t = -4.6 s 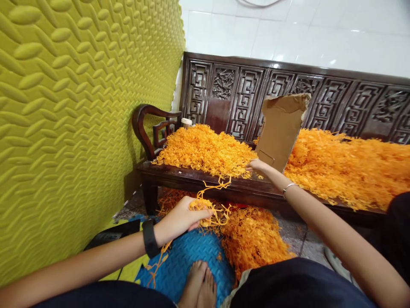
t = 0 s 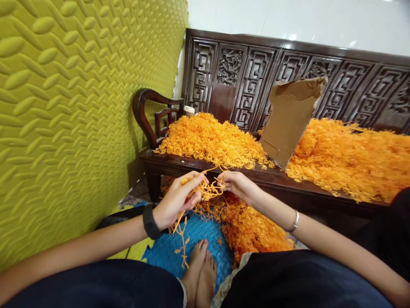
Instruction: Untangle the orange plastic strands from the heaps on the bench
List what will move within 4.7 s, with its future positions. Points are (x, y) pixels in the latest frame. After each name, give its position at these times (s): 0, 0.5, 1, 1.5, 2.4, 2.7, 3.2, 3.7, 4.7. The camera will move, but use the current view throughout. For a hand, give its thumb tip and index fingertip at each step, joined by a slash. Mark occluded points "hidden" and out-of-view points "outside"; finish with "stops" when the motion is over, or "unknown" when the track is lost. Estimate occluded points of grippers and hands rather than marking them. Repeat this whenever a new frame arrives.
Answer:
orange plastic strand bunch, mostly bare stems: (204, 189) (205, 193) (204, 193) (209, 204) (206, 192) (200, 183) (192, 179) (193, 184) (208, 203)
left hand: (204, 175)/(207, 184) (204, 179)/(211, 184) (208, 184)/(214, 185) (211, 192)/(213, 197) (201, 180)/(201, 187) (199, 172)/(201, 176) (192, 167)/(196, 171) (196, 173)/(198, 177) (203, 193)/(193, 206)
right hand: (224, 177)/(221, 177) (220, 182)/(215, 183) (210, 196)/(210, 192) (223, 198)/(228, 207) (244, 175)/(243, 177) (247, 159)/(250, 157) (207, 197)/(207, 204) (207, 190)/(205, 199) (233, 217)/(246, 220)

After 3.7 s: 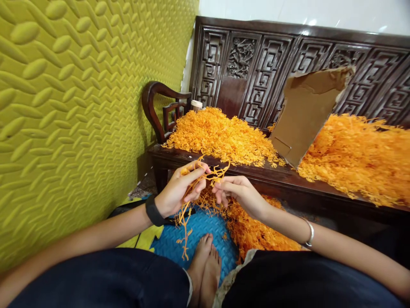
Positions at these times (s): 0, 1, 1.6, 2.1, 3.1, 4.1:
orange plastic strand bunch, mostly bare stems: (202, 180) (218, 199) (207, 181) (208, 204) (215, 224) (223, 230)
left hand: (206, 168)/(208, 173) (213, 189)/(202, 202) (207, 177)/(207, 184) (221, 201)/(209, 216) (230, 223)/(209, 230) (243, 226)/(217, 232)
right hand: (217, 186)/(214, 195) (243, 214)/(256, 219) (264, 164)/(269, 168) (250, 147)/(246, 150) (228, 219)/(244, 223) (248, 224)/(268, 220)

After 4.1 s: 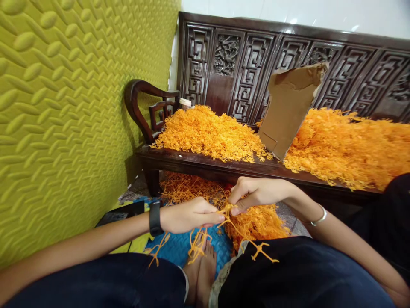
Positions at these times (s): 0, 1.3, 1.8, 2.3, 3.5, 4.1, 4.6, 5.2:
orange plastic strand bunch, mostly bare stems: (211, 224) (189, 189) (197, 186) (193, 183) (186, 229) stops
orange plastic strand with flower-shaped pieces: hidden hidden hidden hidden (252, 193) (268, 149) (217, 164) (201, 201)
left hand: (229, 218)/(205, 227) (190, 165)/(205, 169) (190, 165)/(204, 169) (192, 171)/(206, 176) (201, 195)/(199, 193) (204, 190)/(205, 182) (208, 188)/(200, 144) (204, 173)/(202, 161)
right hand: (234, 216)/(253, 211) (239, 156)/(237, 153) (214, 180)/(211, 178) (221, 186)/(218, 185) (255, 190)/(256, 189) (312, 114)/(301, 122) (235, 148)/(228, 135) (206, 175)/(201, 162)

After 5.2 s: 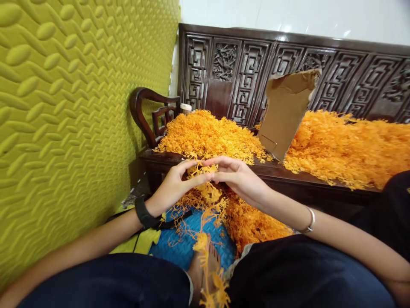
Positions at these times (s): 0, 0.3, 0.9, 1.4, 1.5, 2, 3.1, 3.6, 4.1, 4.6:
orange plastic strand with flower-shaped pieces: (206, 201) (192, 203) (190, 204) (189, 210) (188, 211) (181, 214) (186, 221) (182, 236) (190, 216) (202, 208)
left hand: (208, 175)/(206, 163) (206, 173)/(207, 164) (205, 186)/(208, 185) (214, 194)/(208, 196) (214, 198)/(207, 199) (205, 192)/(191, 195) (211, 210)/(202, 218) (211, 223)/(200, 234) (208, 196)/(208, 206) (208, 190)/(210, 177)
right hand: (210, 176)/(205, 164) (209, 184)/(204, 172) (212, 177)/(213, 173) (210, 199)/(212, 197) (211, 203)/(218, 205) (248, 221)/(258, 224) (205, 210)/(205, 202) (218, 224)/(231, 227) (255, 160)/(259, 162) (250, 157)/(258, 161)

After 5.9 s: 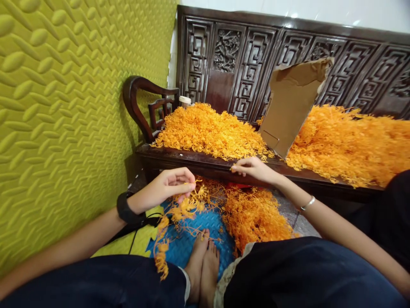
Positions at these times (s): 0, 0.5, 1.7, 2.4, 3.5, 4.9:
orange plastic strand with flower-shaped pieces: (183, 210) (200, 218) (188, 213) (186, 210) (196, 206) (152, 224)
left hand: (195, 188)/(191, 188) (203, 181)/(197, 180) (193, 182)/(192, 178) (196, 179)/(200, 167) (181, 160)/(181, 167) (177, 155)/(177, 166)
right hand: (234, 167)/(236, 175) (246, 150)/(250, 140) (242, 157)/(242, 159) (227, 148)/(215, 161) (207, 195)/(212, 202) (233, 199)/(241, 205)

